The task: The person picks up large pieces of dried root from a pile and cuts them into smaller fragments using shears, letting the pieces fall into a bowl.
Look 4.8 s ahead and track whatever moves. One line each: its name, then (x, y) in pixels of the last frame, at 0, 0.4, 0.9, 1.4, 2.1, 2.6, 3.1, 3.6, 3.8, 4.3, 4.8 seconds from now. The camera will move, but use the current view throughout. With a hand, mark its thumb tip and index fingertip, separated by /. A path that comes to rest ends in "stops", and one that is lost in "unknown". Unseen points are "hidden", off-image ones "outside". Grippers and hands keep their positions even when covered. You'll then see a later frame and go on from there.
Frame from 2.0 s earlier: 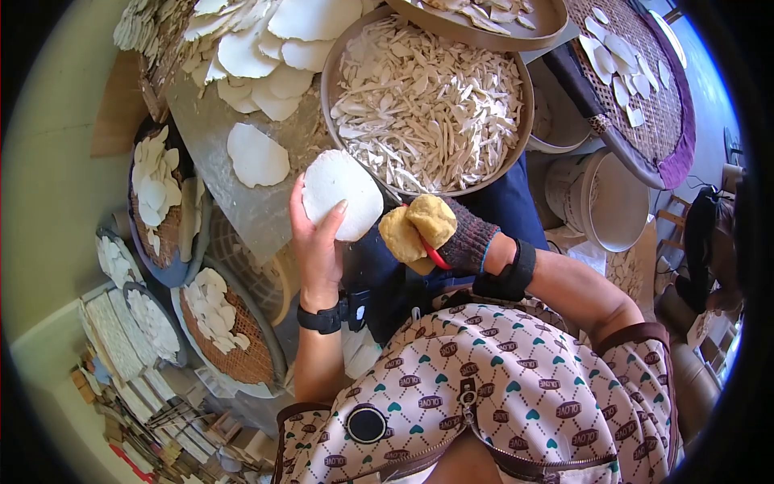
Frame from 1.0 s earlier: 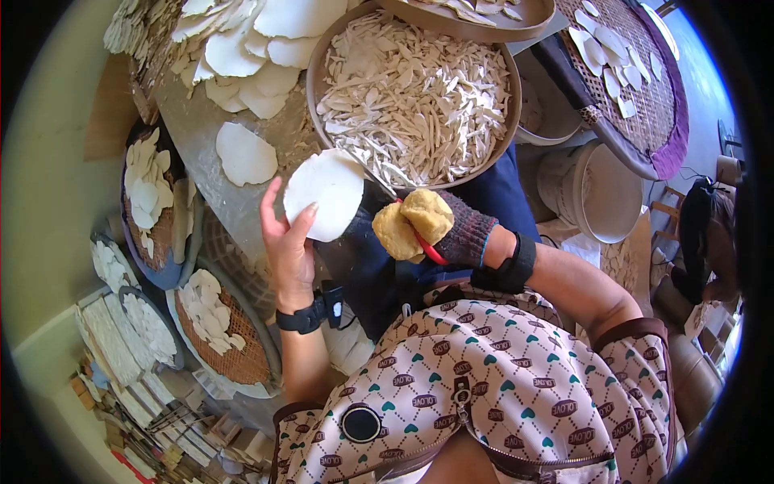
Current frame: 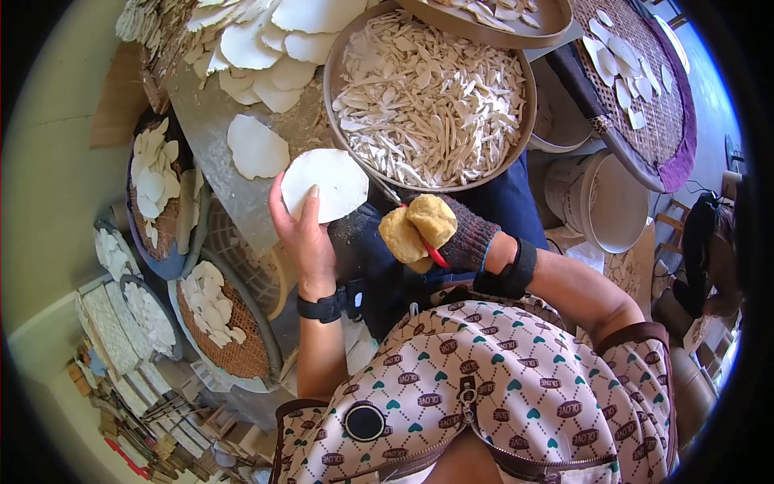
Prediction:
red-handled shears with yellow padding: (406, 213) (405, 214) (410, 219) (404, 218) (407, 218) (409, 215) (414, 212) (414, 232) (409, 210) (433, 216) (430, 224)
small round white root slice: (325, 185) (336, 189) (334, 192) (332, 197) (337, 203) (346, 207) (335, 188) (308, 186) (328, 189) (338, 205) hidden
left hand: (312, 190)/(286, 172) (323, 193)/(298, 168) (323, 193)/(303, 165) (331, 200)/(301, 180) (338, 205)/(313, 173) (348, 209)/(329, 169) (326, 196)/(304, 176) (293, 191)/(264, 180) (314, 190)/(297, 165) (331, 198)/(326, 161) (187, 39)/outside
right hand: (401, 246)/(394, 233) (402, 242)/(392, 230) (405, 251)/(397, 239) (402, 252)/(394, 237) (403, 248)/(396, 237) (407, 251)/(400, 232) (412, 255)/(399, 234) (411, 253)/(411, 249) (405, 227)/(403, 234) (429, 231)/(431, 237) (426, 246)/(422, 239)

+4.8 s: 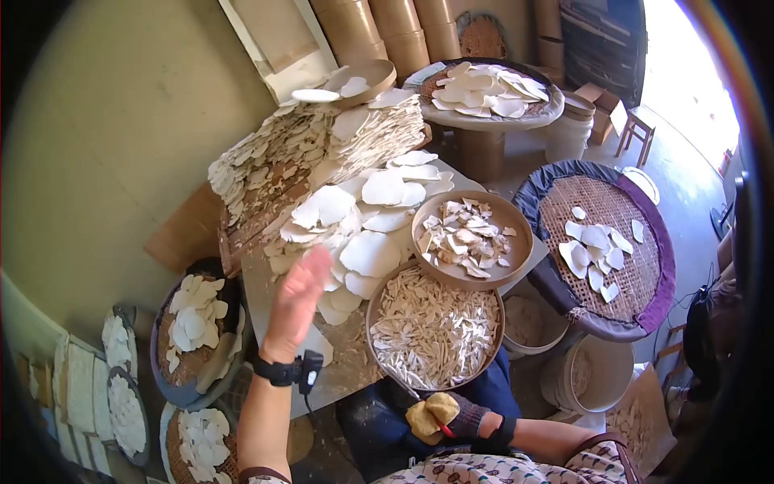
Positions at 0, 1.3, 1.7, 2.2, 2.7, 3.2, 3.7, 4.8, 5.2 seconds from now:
red-handled shears with yellow padding: (426, 407) (414, 415) (405, 398) (407, 399) (416, 396) (413, 395) (399, 402) stops
oblong white root slice: (318, 345) (315, 336) (319, 359) (368, 389) (376, 394) (333, 384) (338, 385) (349, 396) (343, 386)
left hand: (322, 281)/(320, 250) (305, 344)/(288, 343) (304, 366)/(304, 356) (355, 391)/(345, 369) (365, 391)/(360, 368) (311, 400)/(320, 397) (343, 404)/(319, 385) (344, 409)/(321, 384) (326, 396)/(300, 380)
right hand: (421, 420)/(420, 416) (415, 435)/(414, 426) (406, 405)/(400, 411) (403, 421)/(401, 407) (410, 422)/(406, 405) (417, 399)/(407, 404) (394, 420)/(389, 411) stops

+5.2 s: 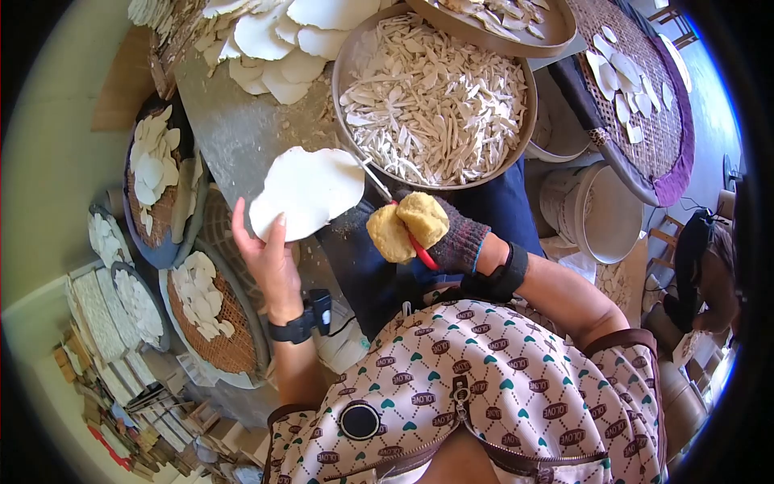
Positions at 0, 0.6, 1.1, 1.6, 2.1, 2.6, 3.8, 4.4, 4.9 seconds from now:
red-handled shears with yellow padding: (398, 209) (394, 218) (408, 213) (409, 217) (412, 204) (412, 200) (425, 206) (407, 224) (440, 190)
oblong white root slice: (307, 192) (306, 188) (289, 181) (307, 178) (310, 176) (343, 185) (315, 179) (299, 172) (337, 173)
left hand: (281, 217)/(244, 199) (288, 196)/(255, 171) (281, 197)/(256, 165) (305, 204)/(308, 204) (303, 187)/(293, 170) (342, 201)/(322, 174) (300, 192)/(303, 175) (278, 186)/(289, 173) (321, 216)/(307, 188)
right hand: (391, 245)/(385, 228) (389, 238)/(382, 241) (407, 230)/(391, 234) (404, 246)/(392, 230) (409, 242)/(401, 224) (405, 234)/(398, 217) (424, 227)/(409, 221) (412, 235)/(389, 234) (435, 212)/(430, 212)

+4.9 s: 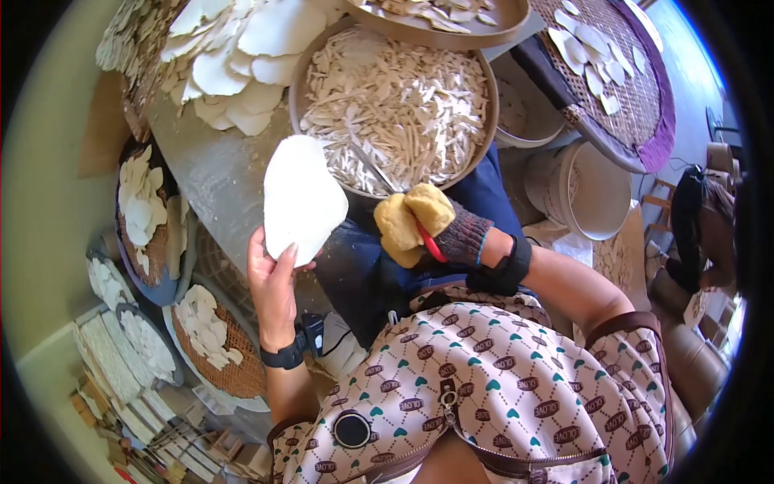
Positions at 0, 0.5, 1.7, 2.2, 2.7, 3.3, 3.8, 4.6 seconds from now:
red-handled shears with yellow padding: (404, 202) (403, 209) (384, 249) (389, 221) (397, 229) (378, 219) (371, 218) (393, 221)
oblong white root slice: (302, 200) (332, 220) (262, 219) (314, 239) (270, 239) hidden hidden hidden
large jagged white root slice: hidden hidden hidden hidden hidden hidden (229, 42) (219, 58)
broad rough-edged white root slice: (218, 71) (218, 71) (218, 71) (218, 71) (218, 71) (213, 71) (215, 137) (221, 150)
left hand: (292, 244)/(277, 219) (314, 266)/(295, 232) (250, 233)/(225, 221) (300, 230)/(291, 198) (233, 230)/(232, 208) (205, 94)/(209, 95) (209, 147)/(212, 147) (231, 91)/(191, 69)
right hand: (402, 224)/(398, 225) (388, 241)/(381, 234) (384, 254)/(382, 263) (401, 224)/(378, 230) (402, 253)/(397, 248) (390, 230)/(374, 231) (382, 228)/(368, 231) (398, 235)/(386, 235)

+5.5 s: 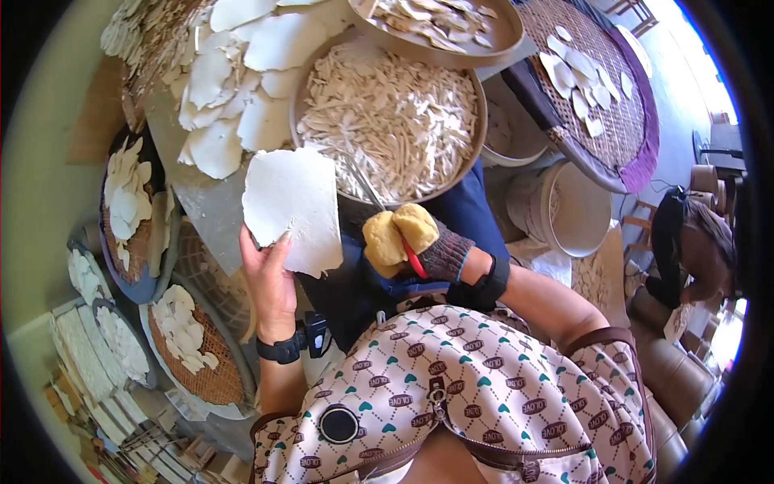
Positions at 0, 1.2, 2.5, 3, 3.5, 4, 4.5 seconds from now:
red-handled shears with yellow padding: (391, 220) (403, 223) (415, 222) (416, 212) (394, 217) (398, 215) (392, 220)
large jagged white root slice: (293, 209) (318, 211) (332, 220) (341, 211) (304, 195) (312, 198) (306, 205)
left hand: (285, 236)/(262, 209) (302, 230)/(276, 191) (311, 230)/(295, 182) (303, 235)/(272, 200) (307, 221)/(273, 203) (312, 218)/(279, 192) (308, 224)/(280, 195)
right hand: (386, 228)/(378, 241) (400, 241)/(394, 247) (411, 235)/(407, 242) (410, 247)/(402, 231) (392, 250)/(382, 236) stops

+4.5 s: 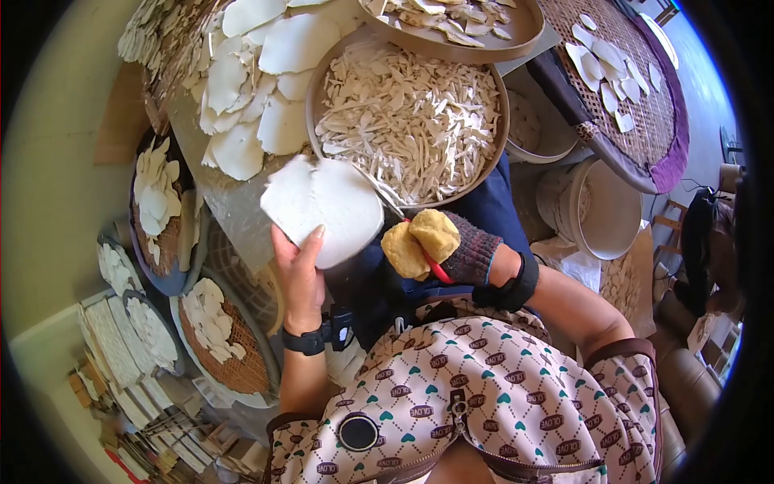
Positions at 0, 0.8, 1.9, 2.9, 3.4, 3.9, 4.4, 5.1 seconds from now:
red-handled shears with yellow padding: (409, 225) (412, 227) (401, 242) (411, 211) (393, 202) (369, 229) (362, 230) (396, 229)
large jagged white root slice: (323, 209) (333, 215) (271, 212) (286, 230) (345, 273) (326, 306) (338, 312) (344, 296)
left hand: (323, 230)/(297, 200) (320, 232)/(296, 198) (255, 230)/(263, 235) (265, 240)/(263, 211) (323, 295)/(342, 259) (264, 306)/(279, 285) (300, 319)/(305, 313) (276, 273)/(282, 248)
right hand: (407, 254)/(398, 241) (411, 267)/(402, 246) (416, 274)/(394, 252) (419, 205)/(400, 215) (394, 254)/(370, 215) (364, 288)/(348, 261) (358, 288)/(343, 261) (369, 280)/(364, 255)

